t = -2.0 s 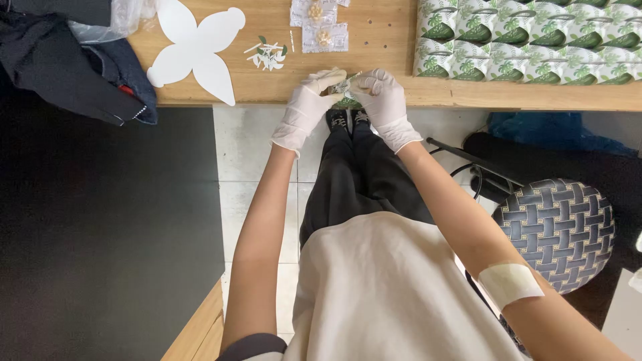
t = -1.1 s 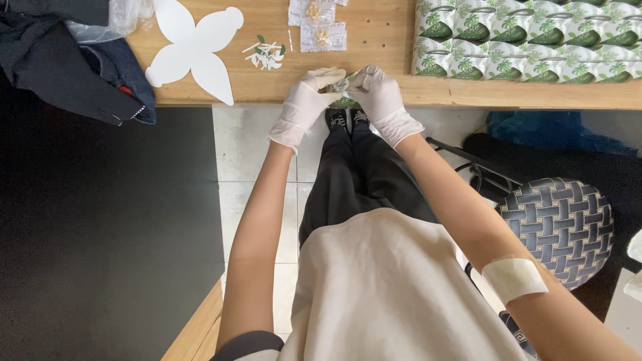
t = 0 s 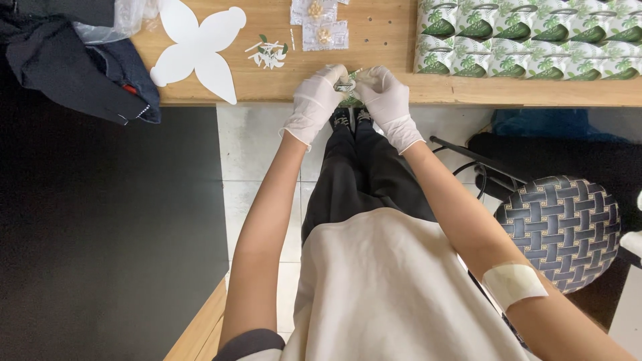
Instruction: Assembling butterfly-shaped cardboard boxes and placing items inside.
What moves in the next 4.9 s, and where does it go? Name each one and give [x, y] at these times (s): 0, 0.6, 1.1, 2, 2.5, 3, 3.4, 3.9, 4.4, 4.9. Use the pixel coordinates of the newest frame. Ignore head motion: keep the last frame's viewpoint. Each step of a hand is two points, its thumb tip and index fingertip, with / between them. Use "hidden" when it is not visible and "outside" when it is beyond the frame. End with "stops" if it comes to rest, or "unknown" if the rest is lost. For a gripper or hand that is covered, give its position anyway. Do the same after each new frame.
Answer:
green leaf-patterned folded box: [349, 92] [352, 96] [354, 95] [358, 93] [358, 91] [358, 93] [350, 90] [344, 66] outside outside
left hand: [349, 94]/[344, 80] [347, 86]/[350, 80] [345, 90]/[347, 87] [351, 87]/[352, 86] [352, 87]/[355, 83] [358, 92]/[348, 84] [356, 115]/[330, 99] [341, 148]/[323, 139] [324, 171]/[309, 163] [323, 172]/[307, 161]
right hand: [355, 85]/[359, 77] [359, 85]/[365, 80] [364, 84]/[365, 80] [367, 82]/[367, 84] [368, 80]/[368, 83] [377, 82]/[376, 88] [362, 91]/[361, 78] [360, 63]/[366, 56] outside outside

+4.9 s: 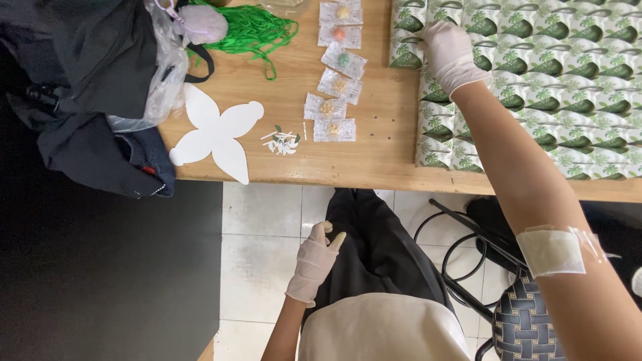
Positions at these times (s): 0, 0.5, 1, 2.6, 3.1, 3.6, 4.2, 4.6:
green leaf-patterned folded box: [406, 50] [438, 56] stops
white butterfly-shaped cardboard blank: [217, 132] [217, 132] [226, 137] [417, 289] outside outside [437, 359] outside
left hand: [343, 237]/[328, 225] [252, 191]/[248, 164] [249, 162]/[250, 157] unknown
right hand: [419, 45]/[427, 35] [428, 168]/[433, 150] [445, 219]/[449, 205] [454, 211]/[456, 205] [456, 249]/[457, 246] [449, 252]/[452, 237] [422, 261]/[434, 248] [395, 294]/[399, 273]

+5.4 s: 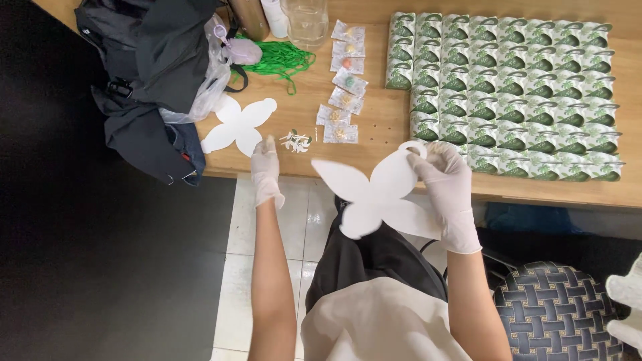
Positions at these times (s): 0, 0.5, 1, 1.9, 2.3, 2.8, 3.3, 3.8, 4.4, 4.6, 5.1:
white butterfly-shaped cardboard blank: [376, 201] [356, 186] [378, 217] [376, 230] [374, 250] [381, 233] [391, 203] [341, 203] [367, 223] [367, 220] [378, 248]
left hand: [274, 140]/[276, 139] [338, 148]/[338, 129] [379, 175]/[381, 150] [350, 180]/[355, 175] [350, 203]/[348, 194] [302, 154]/[301, 152] [278, 142]/[286, 147] [308, 179]/[306, 168] [357, 191]/[354, 170] [356, 191]/[353, 168] [334, 187]/[344, 182]
right hand: [412, 160]/[418, 154] [428, 160]/[443, 142] [395, 171]/[400, 161] [379, 191]/[380, 179] [361, 205]/[361, 192] [371, 184]/[374, 177] [417, 155]/[420, 152] [395, 175]/[416, 141] [367, 184]/[373, 176] [366, 182]/[369, 174] [365, 197]/[367, 190]

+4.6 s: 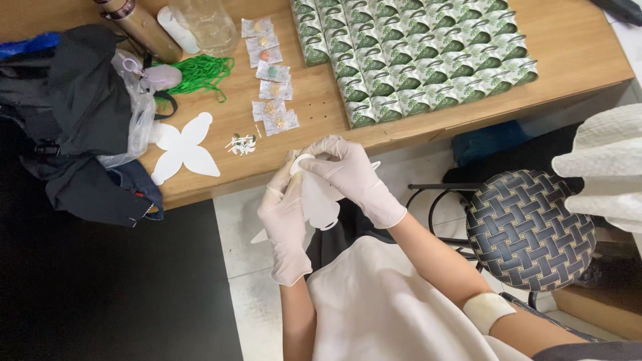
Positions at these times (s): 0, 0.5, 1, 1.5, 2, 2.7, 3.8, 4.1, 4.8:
white butterfly-shaped cardboard blank: [319, 199] [337, 220] [337, 219] [331, 217] [343, 205] [325, 190] [343, 235] [345, 235] [351, 225]
thin white cardboard strip: hidden hidden hidden hidden hidden hidden [323, 190] [321, 192] [293, 178]
left hand: [300, 176]/[291, 157] [279, 179]/[289, 173] [281, 186]/[284, 185] [285, 192]/[283, 191] [246, 168]/[249, 172] [254, 180]/[271, 173] [320, 206]/[315, 188] [312, 205]/[313, 192] [285, 171]/[283, 169]
right hand: [305, 165]/[307, 158] [306, 178]/[307, 171] [304, 181]/[300, 173] [306, 188]/[311, 179] [328, 183]/[328, 176] [357, 147]/[360, 140] [324, 186]/[329, 179] [321, 189]/[323, 182] [317, 187]/[319, 179]

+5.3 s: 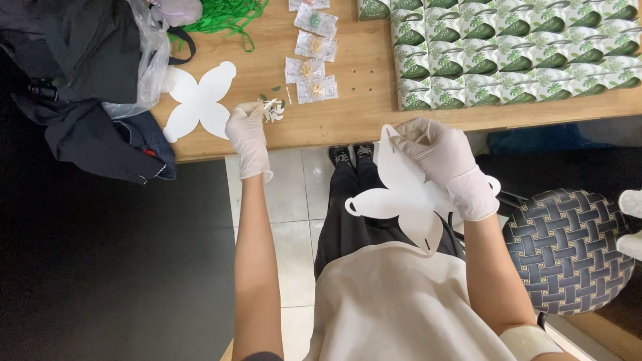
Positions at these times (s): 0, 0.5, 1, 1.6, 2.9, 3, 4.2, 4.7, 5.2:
white butterfly-shaped cardboard blank: [416, 201] [416, 186] [414, 185] [378, 159] [324, 153] [332, 170] [338, 185] [373, 211] [352, 200]
left hand: [264, 105]/[262, 105] [291, 97]/[275, 81] [285, 90]/[286, 80] [358, 159]/[359, 146] [305, 333]/[303, 204] [290, 340]/[296, 205] [316, 196]/[306, 168] [355, 205]/[352, 189] [269, 197]/[316, 163]
right hand: [394, 143]/[401, 137] [407, 136]/[410, 132] [412, 129]/[414, 123] [438, 104]/[443, 89] [389, 185]/[382, 165] [402, 180]/[391, 159] [424, 173]/[458, 127] [396, 194]/[388, 168] [394, 178]/[390, 146]

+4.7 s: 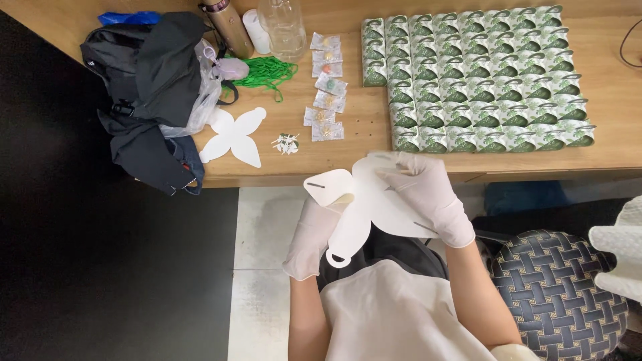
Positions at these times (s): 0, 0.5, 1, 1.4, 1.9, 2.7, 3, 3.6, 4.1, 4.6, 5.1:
white butterfly-shaped cardboard blank: [363, 199] [345, 181] [332, 176] [331, 185] [353, 182] [352, 200] [346, 188] [349, 197] [360, 198] [347, 178] [347, 178]
left hand: [349, 196]/[347, 186] [281, 173]/[318, 156] [317, 163]/[338, 155] [297, 165]/[325, 154] [275, 170]/[255, 165] [361, 181]/[361, 174] [336, 165]/[336, 161] [301, 176]/[268, 167] [356, 187]/[352, 185] [313, 168]/[315, 172] [314, 171]/[315, 174]
right hand: [379, 177]/[374, 158] [377, 161]/[373, 139] [346, 193]/[332, 167] [359, 171]/[359, 144] [393, 153]/[417, 110] [392, 153]/[363, 156] [390, 150]/[377, 131] [387, 151]/[382, 148] [392, 157]/[379, 144] [421, 138]/[428, 108] [408, 137]/[414, 113]

